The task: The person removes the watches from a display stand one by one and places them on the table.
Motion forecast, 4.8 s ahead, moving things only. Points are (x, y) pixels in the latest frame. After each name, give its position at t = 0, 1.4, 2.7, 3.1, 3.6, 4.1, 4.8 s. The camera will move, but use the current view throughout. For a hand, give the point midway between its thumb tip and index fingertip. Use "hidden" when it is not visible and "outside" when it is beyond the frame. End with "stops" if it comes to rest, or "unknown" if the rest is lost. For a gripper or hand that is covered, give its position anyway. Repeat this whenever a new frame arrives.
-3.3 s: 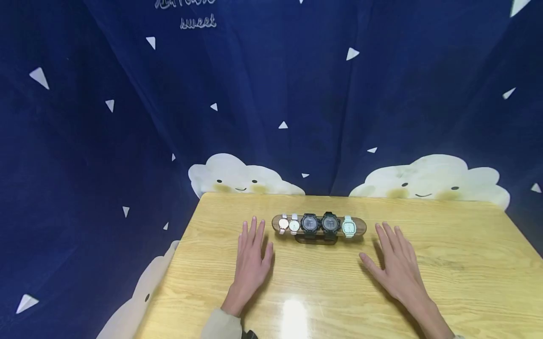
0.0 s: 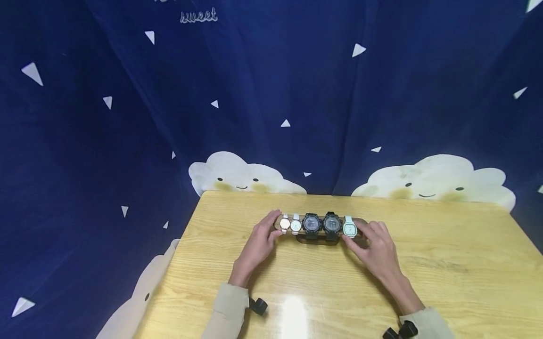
mint green digital watch: (350, 228) (354, 227) (358, 227) (360, 227) (364, 226) (367, 226) (372, 224)
right hand: (350, 231) (355, 229) (360, 228) (362, 229) (366, 229) (369, 228) (375, 226)

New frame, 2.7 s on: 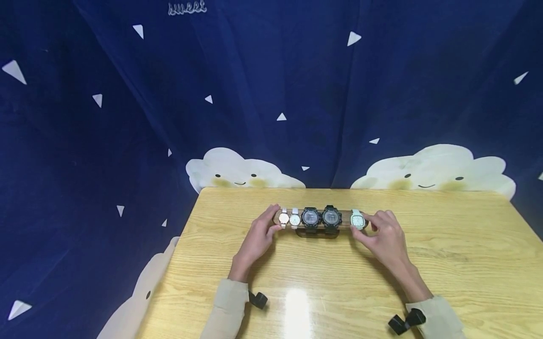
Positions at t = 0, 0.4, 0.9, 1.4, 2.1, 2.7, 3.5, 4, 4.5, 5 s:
mint green digital watch: (357, 220) (360, 221) (363, 219) (366, 219) (372, 217) (379, 216) (385, 218) (389, 218) stops
right hand: (359, 222) (362, 222) (366, 222) (369, 221) (375, 219) (380, 218) (387, 218) (394, 219) (394, 221) (395, 225)

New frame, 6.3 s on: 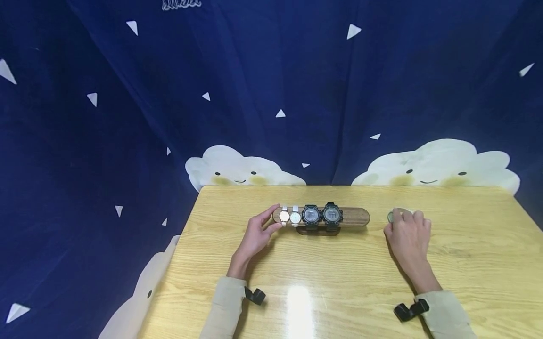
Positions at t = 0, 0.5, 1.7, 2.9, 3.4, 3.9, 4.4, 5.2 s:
right hand: (398, 224) (398, 224) (394, 222) (385, 209) (381, 209) (378, 210) (374, 212) (368, 214)

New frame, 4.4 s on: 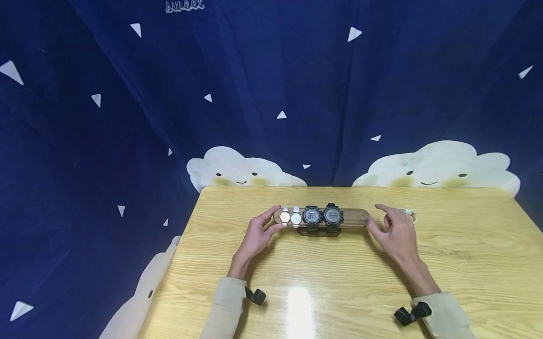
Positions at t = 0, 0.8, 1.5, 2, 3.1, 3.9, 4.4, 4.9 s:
right hand: (375, 213) (369, 215) (360, 218) (354, 218) (344, 219) (337, 218) stops

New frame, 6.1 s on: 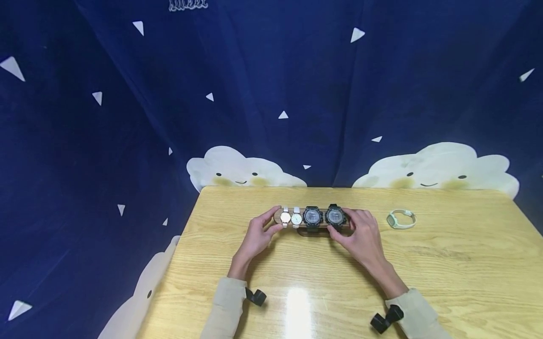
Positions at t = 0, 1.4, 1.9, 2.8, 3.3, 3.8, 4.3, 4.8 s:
black digital sports watch: (335, 216) (345, 216) (348, 215) (353, 214) (357, 214) (360, 213) (362, 212) (365, 212)
right hand: (337, 219) (348, 218) (351, 218) (356, 216) (359, 216) (362, 215) (366, 214) (368, 214)

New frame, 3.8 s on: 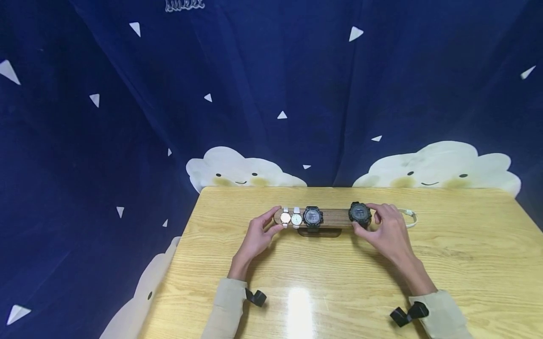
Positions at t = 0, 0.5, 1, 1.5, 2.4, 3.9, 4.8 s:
black digital sports watch: (360, 213) (363, 212) (366, 212) (369, 210) (374, 209) (385, 206) (394, 205)
right hand: (363, 215) (366, 214) (368, 214) (373, 213) (377, 212) (387, 209) (396, 208)

